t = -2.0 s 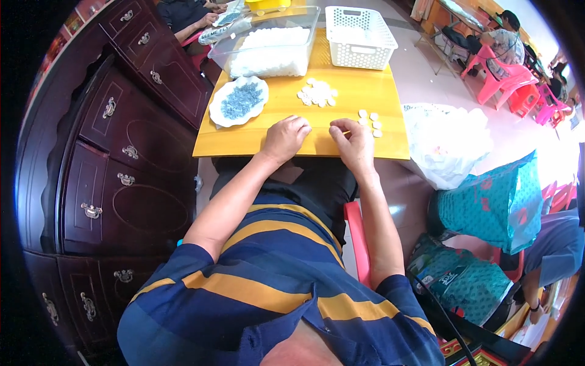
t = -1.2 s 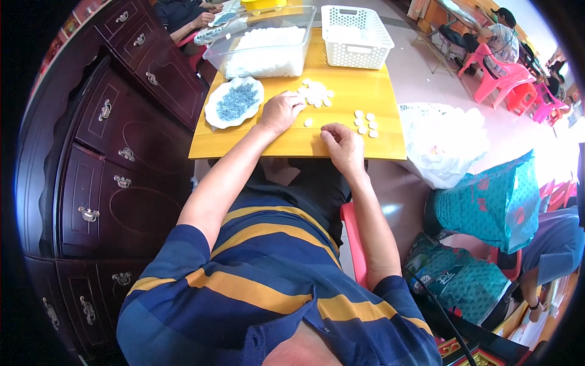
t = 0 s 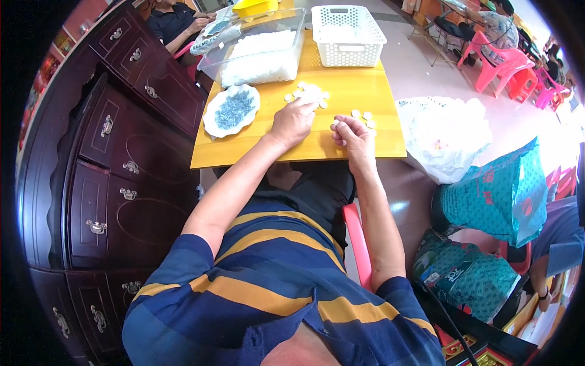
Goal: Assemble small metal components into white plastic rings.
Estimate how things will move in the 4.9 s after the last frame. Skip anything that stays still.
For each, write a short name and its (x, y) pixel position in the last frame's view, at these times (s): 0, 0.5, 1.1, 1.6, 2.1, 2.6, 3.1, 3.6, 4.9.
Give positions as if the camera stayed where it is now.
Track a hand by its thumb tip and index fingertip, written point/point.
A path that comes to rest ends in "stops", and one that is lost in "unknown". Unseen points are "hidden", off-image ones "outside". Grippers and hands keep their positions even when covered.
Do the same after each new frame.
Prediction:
small white plastic ring: (335, 122) (336, 122) (341, 120) (338, 123) (323, 129) stops
left hand: (315, 112)/(320, 104) (316, 117)/(319, 107) (330, 160)/(327, 146) (321, 154)/(321, 154) (313, 123)/(316, 124) (315, 125)/(318, 126) (315, 125)/(318, 127) (313, 124)/(317, 123) (308, 130)/(310, 123)
right hand: (339, 123)/(336, 118) (340, 122)/(337, 119) (345, 121)/(342, 120) (340, 123)/(339, 119) (327, 126)/(328, 123) stops

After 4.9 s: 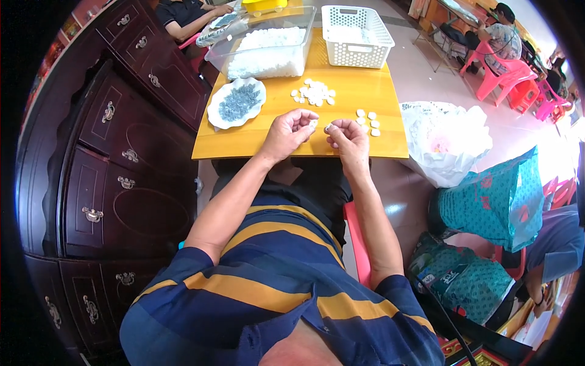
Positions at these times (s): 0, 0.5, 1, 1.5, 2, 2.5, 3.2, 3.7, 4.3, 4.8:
small white plastic ring: (328, 127) (327, 128) (326, 130) (326, 130) (324, 131) (323, 130) (327, 132) (357, 140) (366, 170) hidden
white oval plastic cap: (313, 123) (317, 123) (317, 124) (317, 124) (321, 129) (324, 127) (327, 130) hidden hidden hidden
group of assembled white pieces: (369, 122) (369, 122) (369, 122) (369, 122) (369, 122) (369, 122) (369, 122) (369, 122) (375, 127) (375, 169)
left hand: (313, 127)/(316, 120) (318, 128)/(320, 120) (318, 127)/(320, 120) (318, 128)/(321, 121) (321, 130)/(323, 123) (327, 134)/(327, 121) (329, 134)/(329, 125) (359, 145)/(360, 137) (362, 153)/(367, 128) (377, 154)/(388, 138)

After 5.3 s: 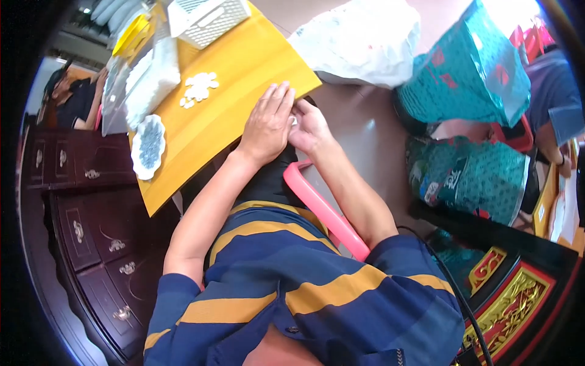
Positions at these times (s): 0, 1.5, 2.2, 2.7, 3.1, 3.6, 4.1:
left hand: (293, 118)/(294, 90) (312, 188)/(320, 180) (323, 198)/(322, 192) (332, 194)/(328, 189) (312, 182)/(314, 174) (59, 167)/(46, 164) (49, 177)/(34, 170)
right hand: (297, 95)/(282, 90) (310, 154)/(313, 157) (304, 160)/(307, 161) (351, 133)/(350, 143) outside outside/(222, 0) (199, 89)/(193, 80)

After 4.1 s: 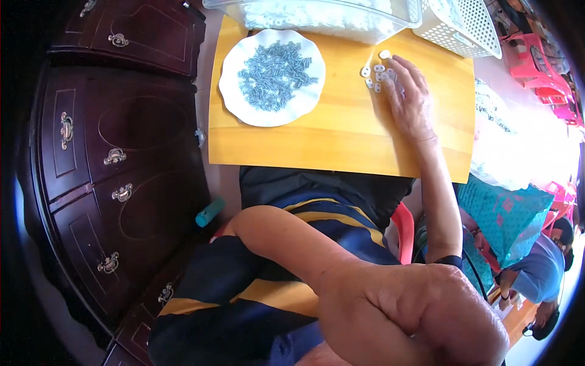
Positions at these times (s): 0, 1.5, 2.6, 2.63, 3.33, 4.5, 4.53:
pile of white plastic rings: (382, 76) (385, 106) stops
right hand: (392, 78)/(393, 60) (414, 124)/(410, 112) (423, 148)/(422, 144) stops

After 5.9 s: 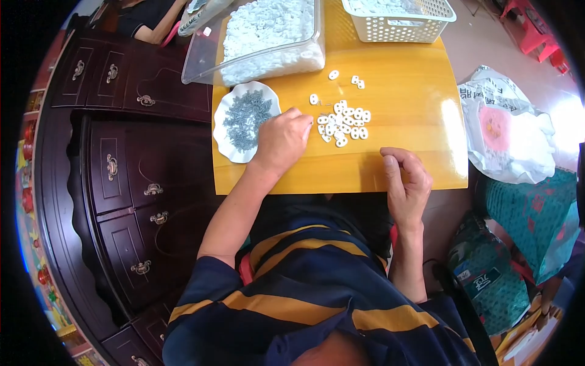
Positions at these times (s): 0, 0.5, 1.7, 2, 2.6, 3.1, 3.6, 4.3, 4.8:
small white two-hole ring: (310, 123) hidden (369, 175) (374, 166) (368, 166) (367, 166) (368, 165) stops
left hand: (309, 124)/(307, 124) (310, 132)/(309, 130) (357, 173)/(358, 161) (348, 161)/(347, 155) (352, 158)/(355, 158) (351, 156)/(356, 156) (356, 157)/(359, 157) (359, 160)/(361, 151) (361, 163)/(363, 162)

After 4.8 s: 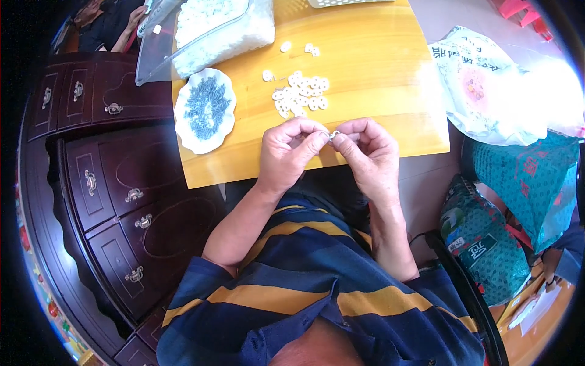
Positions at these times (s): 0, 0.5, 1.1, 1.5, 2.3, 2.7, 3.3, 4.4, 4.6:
small white two-hole ring: (333, 135) (329, 138) (339, 130) (340, 130) (341, 129) (342, 129) (344, 128) stops
white oval two-hole cap: hidden hidden (300, 116) (305, 114) (310, 122) (315, 129) (312, 126) (306, 112) (306, 110)
left hand: (323, 135)/(325, 134) (322, 137)/(321, 137) (290, 127)/(286, 121) (301, 120)/(296, 114) (311, 123)/(304, 124) (316, 131)/(312, 128) (316, 132)/(316, 124) (301, 116)/(311, 105) (299, 114)/(312, 104)

